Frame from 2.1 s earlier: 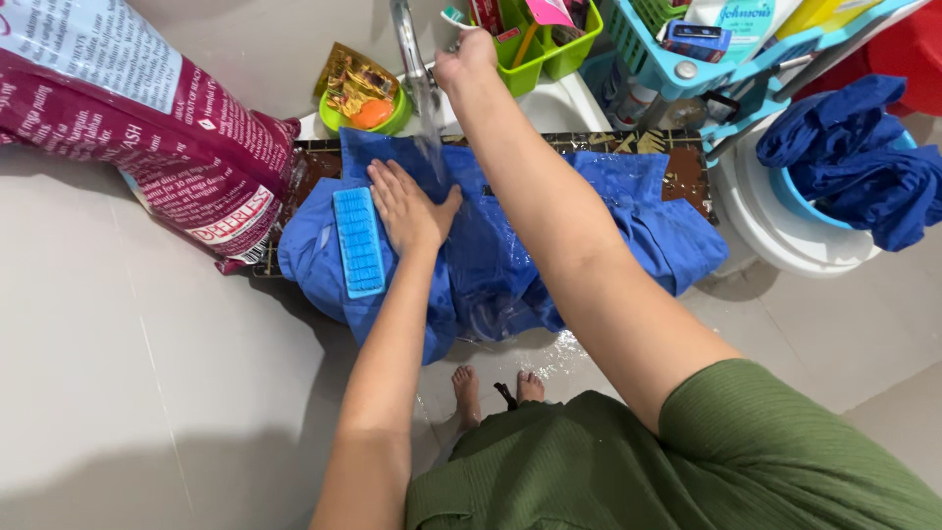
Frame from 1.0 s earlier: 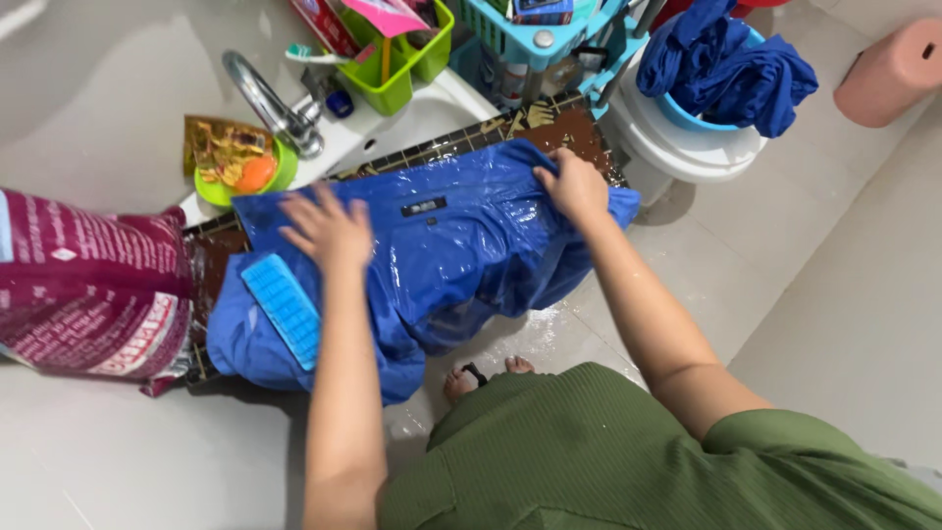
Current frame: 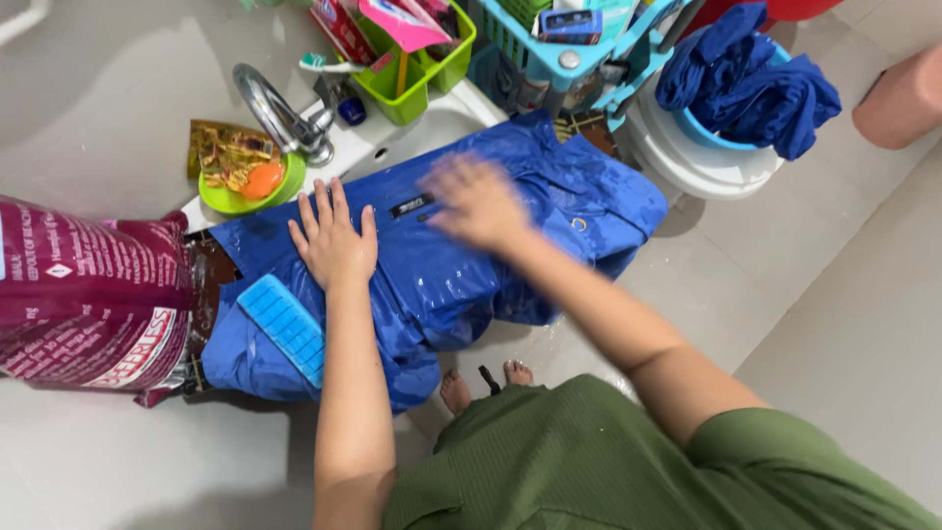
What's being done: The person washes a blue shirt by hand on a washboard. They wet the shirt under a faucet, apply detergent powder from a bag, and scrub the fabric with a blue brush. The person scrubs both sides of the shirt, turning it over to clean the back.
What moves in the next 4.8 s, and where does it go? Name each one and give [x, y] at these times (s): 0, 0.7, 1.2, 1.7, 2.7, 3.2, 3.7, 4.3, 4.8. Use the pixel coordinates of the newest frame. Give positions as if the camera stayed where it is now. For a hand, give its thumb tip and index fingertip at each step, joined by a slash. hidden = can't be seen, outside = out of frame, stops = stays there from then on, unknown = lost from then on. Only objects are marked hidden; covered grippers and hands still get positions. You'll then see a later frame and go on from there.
blue shirt: [434, 258] [374, 358] stops
blue scrub brush: [284, 327] [286, 336] [430, 204] [561, 193] [539, 287] stops
maroon detergent bag: [91, 297] [91, 297] [91, 297] outside [191, 259] [440, 193] [573, 152] [598, 139] [575, 136]
left hand: [368, 212]/[331, 180] [309, 333]/[238, 317] [382, 261]/[334, 232] outside [4, 394]/[12, 338] [302, 255]/[338, 206] [412, 190]/[441, 146] [432, 168]/[479, 134] [416, 166]/[452, 136]
right hand: [431, 222]/[420, 176] [466, 238]/[451, 199] [433, 254]/[436, 178] [540, 210]/[539, 168] [459, 249]/[417, 219] [651, 183]/[613, 162] [855, 152]/[811, 131] [859, 172]/[821, 149] [812, 170]/[788, 148]

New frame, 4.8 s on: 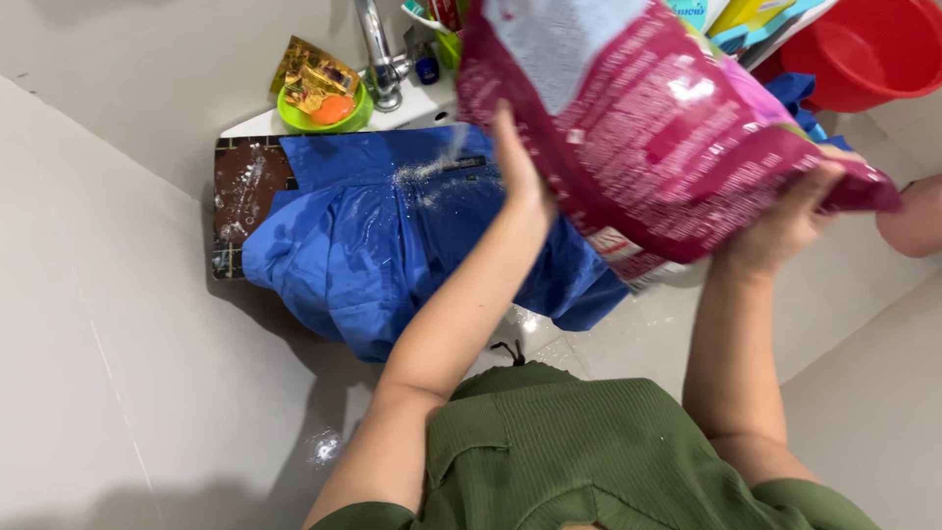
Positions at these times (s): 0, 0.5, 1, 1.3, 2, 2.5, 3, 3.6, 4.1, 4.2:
blue shirt: [419, 236] [419, 236] [419, 236] [419, 236] [419, 236] [419, 236] [419, 236] [442, 240] [445, 238] [436, 240]
maroon detergent bag: [640, 118] [703, 124] [504, 122] [218, 82] [100, 100] [71, 125] stops
left hand: [499, 105]/[531, 96] [566, 86]/[588, 84] [422, 66]/[436, 55] [33, 5]/outside outside [311, 211]/[293, 189] [336, 224]/[288, 196] [374, 228]/[373, 211] [369, 229]/[362, 209] [356, 220]/[355, 205]
right hand: [833, 175]/[815, 161] [909, 205]/[868, 171] [610, 213]/[562, 189] [461, 204]/[446, 205] [483, 186]/[516, 152] [416, 176]/[421, 145] [335, 206]/[326, 179] [429, 139]/[426, 139] [270, 173]/[254, 155] [303, 152]/[291, 138]

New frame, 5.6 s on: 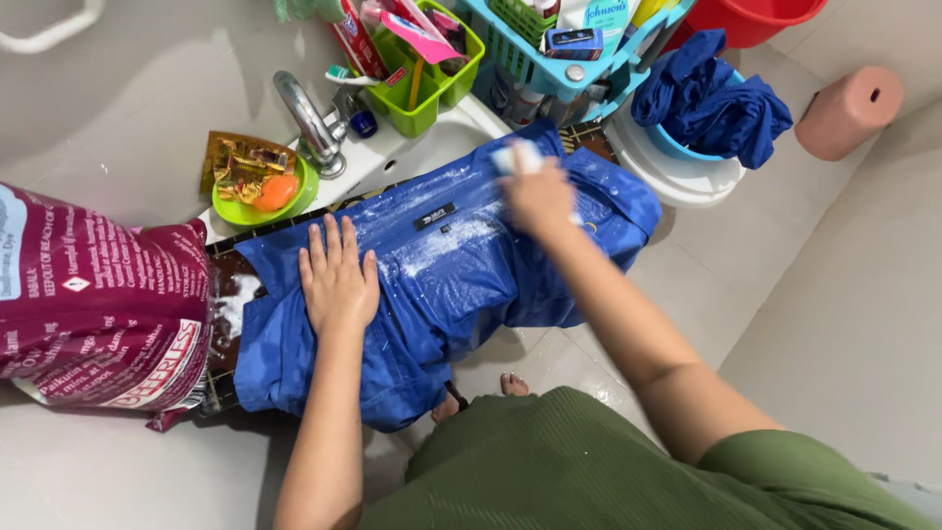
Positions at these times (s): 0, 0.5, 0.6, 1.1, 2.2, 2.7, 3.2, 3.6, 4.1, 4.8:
blue shirt: [449, 265] [441, 263] [444, 260] [448, 257] [446, 261] [449, 266] [451, 269] [449, 273] [454, 280] [484, 263]
blue scrub brush: [527, 169] [544, 158] [417, 230] [414, 249] [482, 197] [501, 196] [538, 182] [441, 226] [443, 220] [598, 153]
right hand: [502, 181]/[516, 147] [511, 176]/[512, 164] [406, 251]/[426, 241] [407, 280]/[408, 252] [453, 228]/[458, 213] [476, 206]/[471, 195] [514, 192]/[506, 176] [427, 256]/[446, 242] [427, 244]/[442, 236] [562, 164]/[563, 128]

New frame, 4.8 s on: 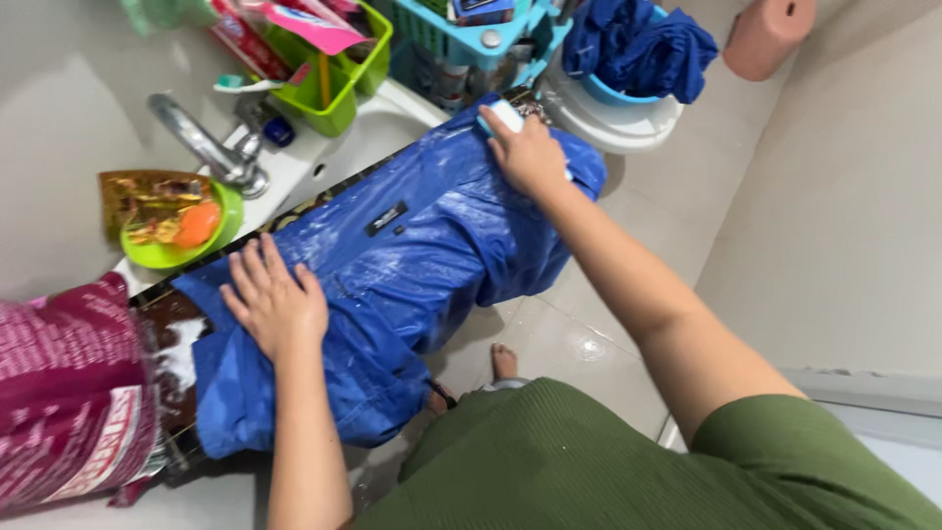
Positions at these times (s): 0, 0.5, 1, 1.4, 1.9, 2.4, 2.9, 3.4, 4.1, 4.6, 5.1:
blue scrub brush: [509, 127] [509, 118] [443, 173] [419, 175] [494, 120] [515, 119] [496, 139] [456, 167] [508, 135] [401, 174] [410, 196]
left hand: [299, 264]/[260, 233] [412, 185]/[383, 186] [358, 225]/[339, 216] [360, 225]/[343, 214] [358, 228]/[341, 216] [358, 226]/[341, 217] [360, 223]/[344, 216] [361, 221]/[344, 215] [294, 317]/[264, 298] [299, 353]/[280, 354] [269, 365]/[231, 335]
right hand: [487, 140]/[479, 102] [489, 135]/[485, 95] [426, 192]/[439, 173] [410, 196]/[426, 178] [471, 147]/[474, 121] [490, 135]/[488, 99] [475, 155]/[473, 139] [437, 187]/[463, 173] [488, 157]/[476, 116] [392, 200]/[372, 171] [394, 219]/[403, 199]

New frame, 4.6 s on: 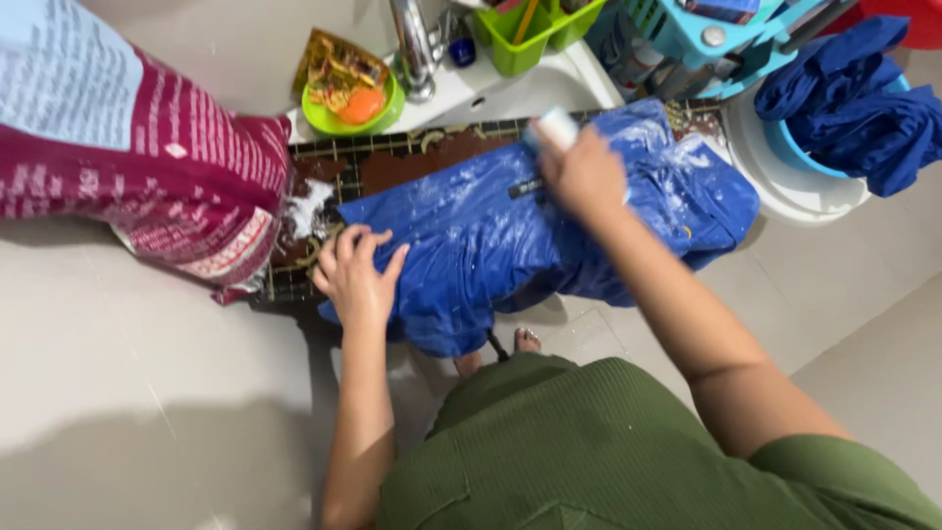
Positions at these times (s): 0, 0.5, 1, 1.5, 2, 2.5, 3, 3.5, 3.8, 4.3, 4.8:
blue shirt: [523, 228] [529, 244] [526, 249] [521, 261] [538, 247] [544, 243] [543, 251] [544, 248] [540, 257] [539, 262] [538, 268]
blue scrub brush: [562, 140] [559, 164] [544, 173] [480, 193] [399, 215] [408, 204] [430, 208] [466, 219] [611, 195] [614, 191] [612, 178]
left hand: [403, 252]/[387, 244] [372, 249]/[356, 209] [374, 256]/[354, 221] [368, 254]/[346, 216] [369, 254]/[359, 212] [373, 249]/[360, 205] [374, 253]/[362, 209] [375, 252]/[364, 209] [377, 254]/[365, 209] stops
right hand: [542, 160]/[538, 127] [536, 177]/[550, 164] [520, 194]/[517, 184] [467, 221]/[461, 192] [395, 241]/[380, 210] [402, 231]/[426, 199] [420, 239]/[447, 212] [457, 244]/[467, 223] [571, 221]/[570, 193] [584, 205]/[601, 174] [580, 195]/[579, 160]

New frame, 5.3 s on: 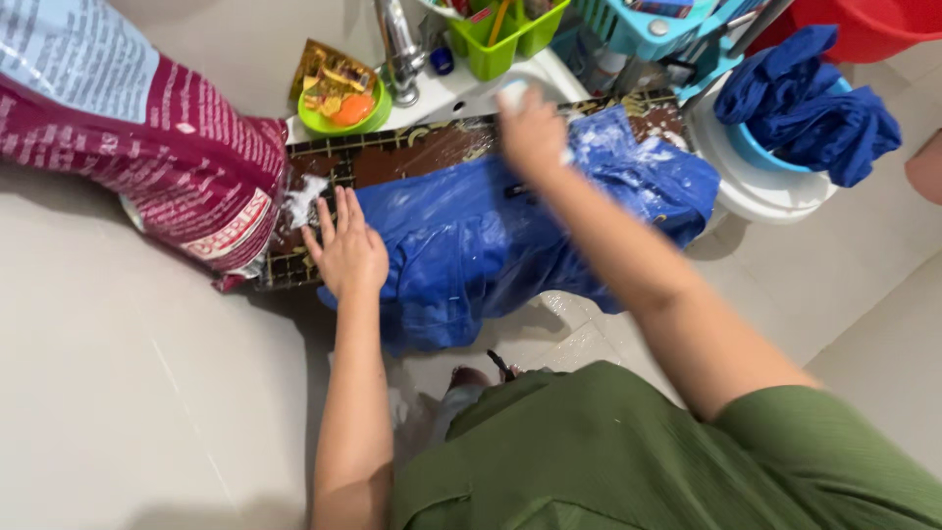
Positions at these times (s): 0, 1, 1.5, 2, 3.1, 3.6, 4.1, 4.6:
blue shirt: [515, 228] [526, 225] [535, 213] [537, 201] [517, 227] stops
blue scrub brush: [521, 107] [391, 163] [378, 211] [360, 182] [624, 143] [591, 156] [557, 180] [519, 187]
left hand: [364, 232]/[345, 191] [383, 260]/[385, 250] [381, 255]/[383, 243] [377, 246]/[375, 245] [411, 171]/[382, 163] [441, 178]/[425, 183] stops
right hand: [509, 116]/[496, 87] [398, 198]/[374, 166] [393, 233]/[354, 224] [366, 217]/[331, 195] [590, 155]/[591, 147] [571, 160]/[603, 165] [549, 190]/[576, 186] [513, 199]/[534, 173]

